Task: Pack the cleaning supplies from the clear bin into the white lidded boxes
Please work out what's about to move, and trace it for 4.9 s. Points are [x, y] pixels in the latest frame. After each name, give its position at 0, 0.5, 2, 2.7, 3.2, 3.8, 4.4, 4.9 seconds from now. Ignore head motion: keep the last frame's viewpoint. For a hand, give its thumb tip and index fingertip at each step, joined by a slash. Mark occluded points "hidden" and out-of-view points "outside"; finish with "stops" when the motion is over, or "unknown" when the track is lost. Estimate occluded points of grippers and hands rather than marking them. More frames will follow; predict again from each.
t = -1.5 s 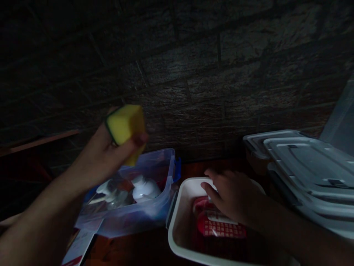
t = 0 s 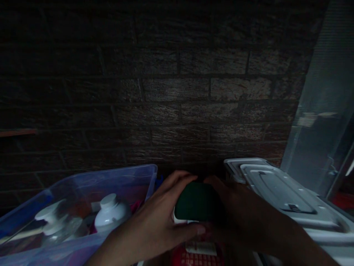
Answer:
yellow and green sponge: [197, 202] [201, 211] [203, 223] [202, 223] [201, 220] [197, 221] [195, 217] [197, 223]
left hand: [202, 225]/[203, 181] [200, 233]/[204, 199] [200, 244]/[197, 219] [195, 218]/[198, 215] [193, 221]/[197, 211] [196, 219]/[202, 213] [188, 219]/[190, 213] [184, 235]/[192, 212]
right hand: [206, 229]/[201, 192] [211, 233]/[203, 198] [215, 246]/[204, 213] [217, 235]/[205, 218] [216, 233]/[207, 213] [206, 221]/[199, 218] [211, 215]/[207, 220] [218, 206]/[211, 209]

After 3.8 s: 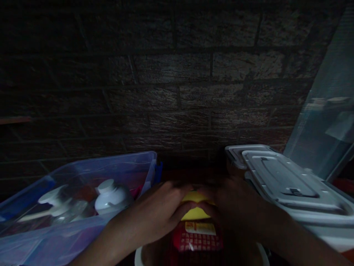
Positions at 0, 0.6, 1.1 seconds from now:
left hand: [195, 203]/[201, 197] [187, 202]/[190, 197] [183, 217]/[191, 196]
right hand: [205, 204]/[198, 202] [210, 199]/[206, 203] [217, 191]/[210, 193]

